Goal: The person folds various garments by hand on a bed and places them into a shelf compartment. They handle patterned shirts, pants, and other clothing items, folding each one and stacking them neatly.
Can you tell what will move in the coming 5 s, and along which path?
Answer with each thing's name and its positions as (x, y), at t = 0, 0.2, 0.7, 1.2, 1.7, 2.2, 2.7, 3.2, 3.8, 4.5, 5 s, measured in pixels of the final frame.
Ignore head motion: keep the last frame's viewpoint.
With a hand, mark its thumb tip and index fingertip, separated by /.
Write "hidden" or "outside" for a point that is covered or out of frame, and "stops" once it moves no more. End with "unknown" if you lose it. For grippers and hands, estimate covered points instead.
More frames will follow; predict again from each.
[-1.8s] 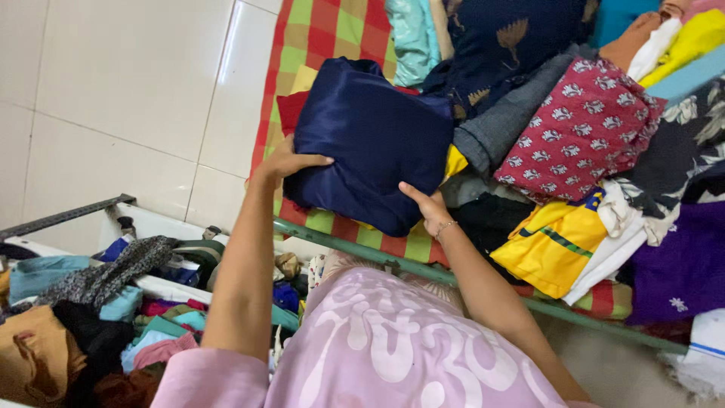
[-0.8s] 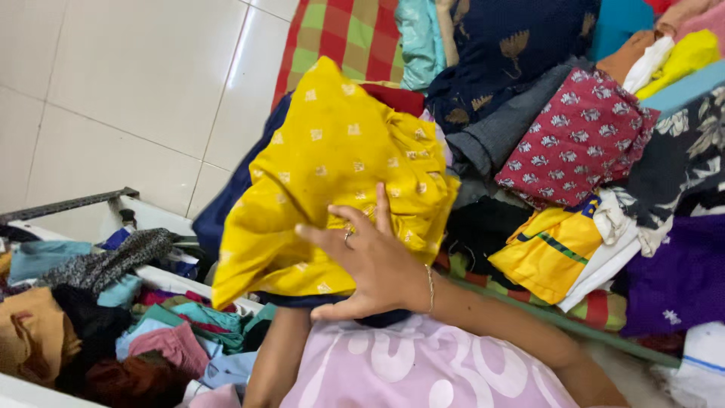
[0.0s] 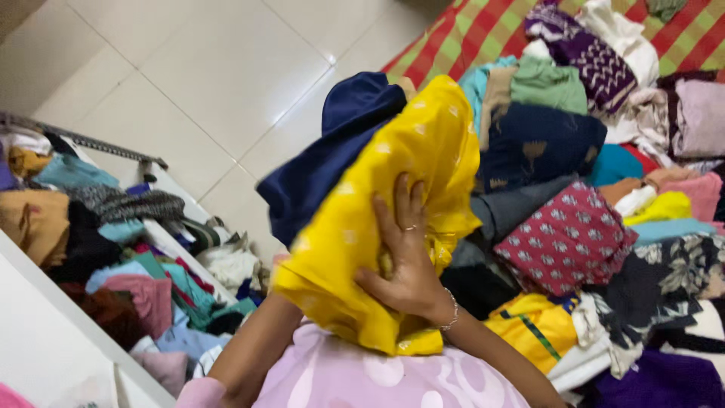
navy and yellow folded clothes bundle: (374, 210) (370, 164) (319, 93) (320, 63) outside outside outside outside outside stops
purple garment with white zigzags: (587, 59) (587, 59) (587, 59) (587, 59) (587, 59) (587, 59) (587, 59) (587, 59) (587, 59) (591, 80) outside
left hand: (371, 242)/(354, 175) (351, 192)/(337, 120) (261, 37)/outside (274, 3)/outside outside outside outside outside outside outside outside
right hand: (354, 266)/(379, 196) (335, 226)/(362, 166) (266, 163)/(213, 179) (283, 101)/(243, 123) outside outside outside outside (568, 27)/(566, 45) (571, 76)/(557, 85) outside

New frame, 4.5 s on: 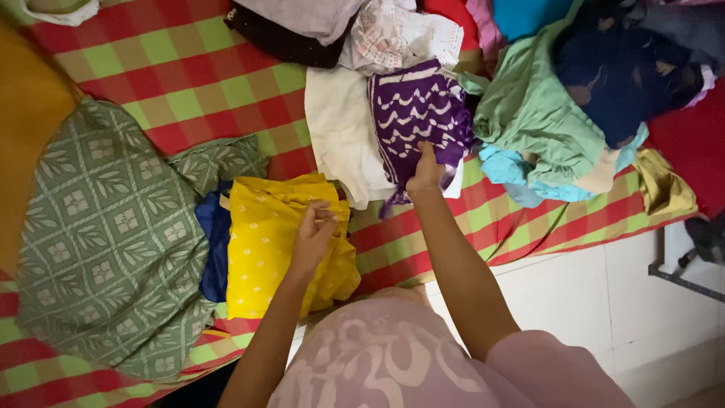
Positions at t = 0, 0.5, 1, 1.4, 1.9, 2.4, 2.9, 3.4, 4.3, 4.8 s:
purple garment with white zigzags: (419, 125) (347, 207) (285, 271) (234, 278) (231, 270) (241, 255) (235, 252) (213, 264) (229, 258) (277, 278)
white garment with dark embroidery: (346, 130) (346, 130) (346, 130) (346, 130) (393, 128) (398, 128) (402, 148) (390, 131) (509, 135) (516, 134)
left hand: (336, 220)/(330, 205) (312, 230)/(340, 210) (291, 300)/(297, 269) (240, 309)/(233, 279) (239, 309)/(224, 281) (244, 297)/(235, 267) (241, 295)/(228, 262) (220, 310)/(205, 273) (235, 303)/(222, 268) (278, 317)/(261, 281)
right hand: (421, 144)/(421, 143) (377, 274)/(375, 245) (343, 293)/(324, 271) (354, 219)/(381, 191) (353, 163)/(362, 155) (461, 171)/(460, 166) (445, 255)/(441, 249) (333, 170)/(341, 140) (596, 154)/(614, 136) (442, 204)/(447, 196)

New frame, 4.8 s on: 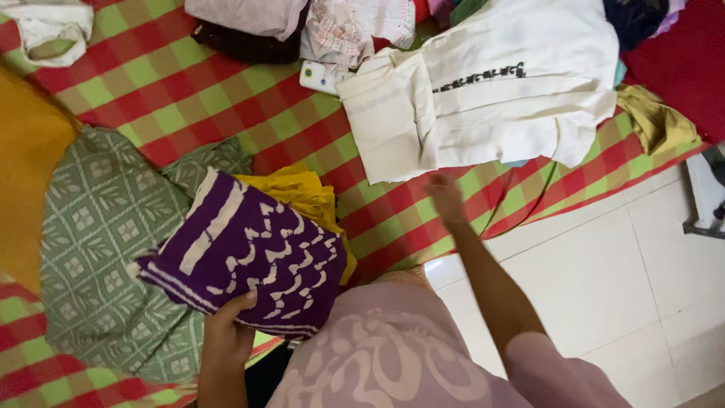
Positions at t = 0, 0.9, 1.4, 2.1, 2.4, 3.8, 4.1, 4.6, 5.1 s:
purple garment with white zigzags: (249, 256) (219, 259) (334, 184) (379, 140) (369, 150) (393, 106) hidden hidden hidden
white garment with dark embroidery: (487, 96) (469, 109) (472, 106) (472, 106) (472, 106) (398, 140) (398, 142) (389, 140) (420, 145)
left hand: (253, 294)/(240, 265) (211, 293)/(207, 269) (311, 211)/(322, 192) (361, 162)/(350, 158) (353, 170)/(336, 166) (359, 176)/(337, 168) (364, 181)/(337, 181) (390, 171)/(372, 155) (420, 169)/(412, 147)
right hand: (426, 180)/(431, 172) (352, 185)/(351, 156) (418, 224)/(389, 158) (390, 148)/(414, 124) (391, 159)/(404, 135) (384, 160)/(396, 124) (401, 148)/(408, 120) (403, 159)/(399, 149) (436, 149)/(451, 125)

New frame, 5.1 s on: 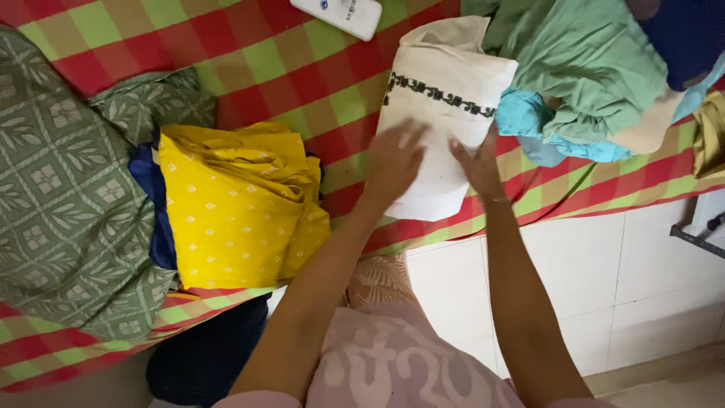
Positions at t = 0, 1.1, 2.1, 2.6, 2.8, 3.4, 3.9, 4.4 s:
white garment with dark embroidery: (436, 125) (412, 120) (420, 107) stops
left hand: (431, 156)/(426, 125) (412, 148)/(415, 119) (340, 243)/(331, 208) (314, 252)/(313, 238) (332, 263)/(332, 250) (527, 279)/(523, 259) (405, 177)/(385, 149) (261, 20)/(267, 26)
right hand: (457, 137)/(482, 106) (421, 138)/(430, 111) (360, 258)/(365, 229) (361, 288)/(361, 269) (388, 285)/(388, 266) (578, 297)/(579, 281) (484, 218)/(479, 202) (413, 19)/(411, 11)

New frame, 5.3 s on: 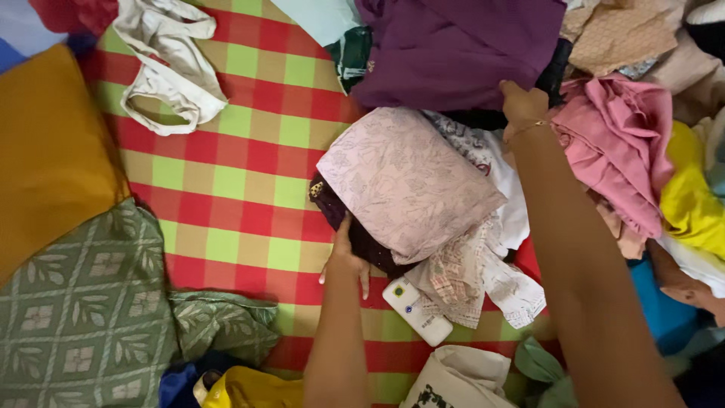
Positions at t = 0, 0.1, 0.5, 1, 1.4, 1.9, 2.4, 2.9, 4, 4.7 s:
plum folded garment: (459, 48) (461, 46) (433, 183) stops
black leaf-print garment: (552, 74) (552, 74) (552, 74) (552, 74) (552, 74) (476, 69) outside outside outside outside
left hand: (349, 212)/(361, 233) (349, 210)/(363, 229) (349, 211)/(369, 219) (349, 211)/(366, 223) (346, 214)/(363, 223) (346, 211)/(366, 224) (338, 217)/(361, 219) outside outside outside
right hand: (503, 78)/(516, 87) (502, 69)/(505, 74) (472, 267)/(467, 256) (508, 133)/(525, 91) (490, 107)/(530, 57) (500, 67)/(517, 60) outside outside outside outside

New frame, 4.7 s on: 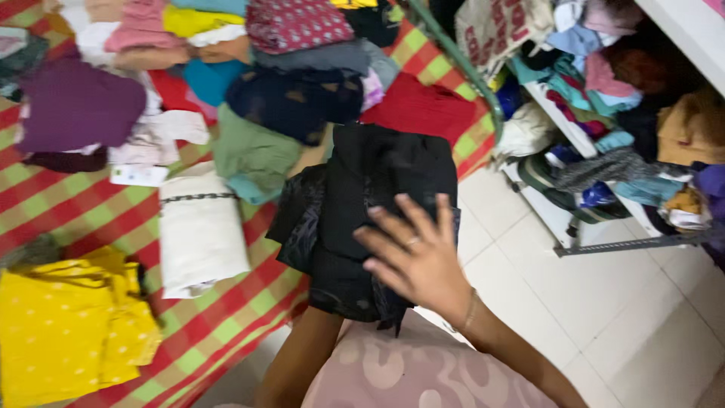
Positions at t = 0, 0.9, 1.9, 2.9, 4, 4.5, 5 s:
black leaf-print garment: (346, 227) (578, 102) outside outside outside outside outside
left hand: (347, 213)/(361, 190) (606, 150)/(584, 112) outside outside outside outside outside
right hand: (372, 265)/(367, 235) (585, 135)/(566, 123) outside outside outside outside outside

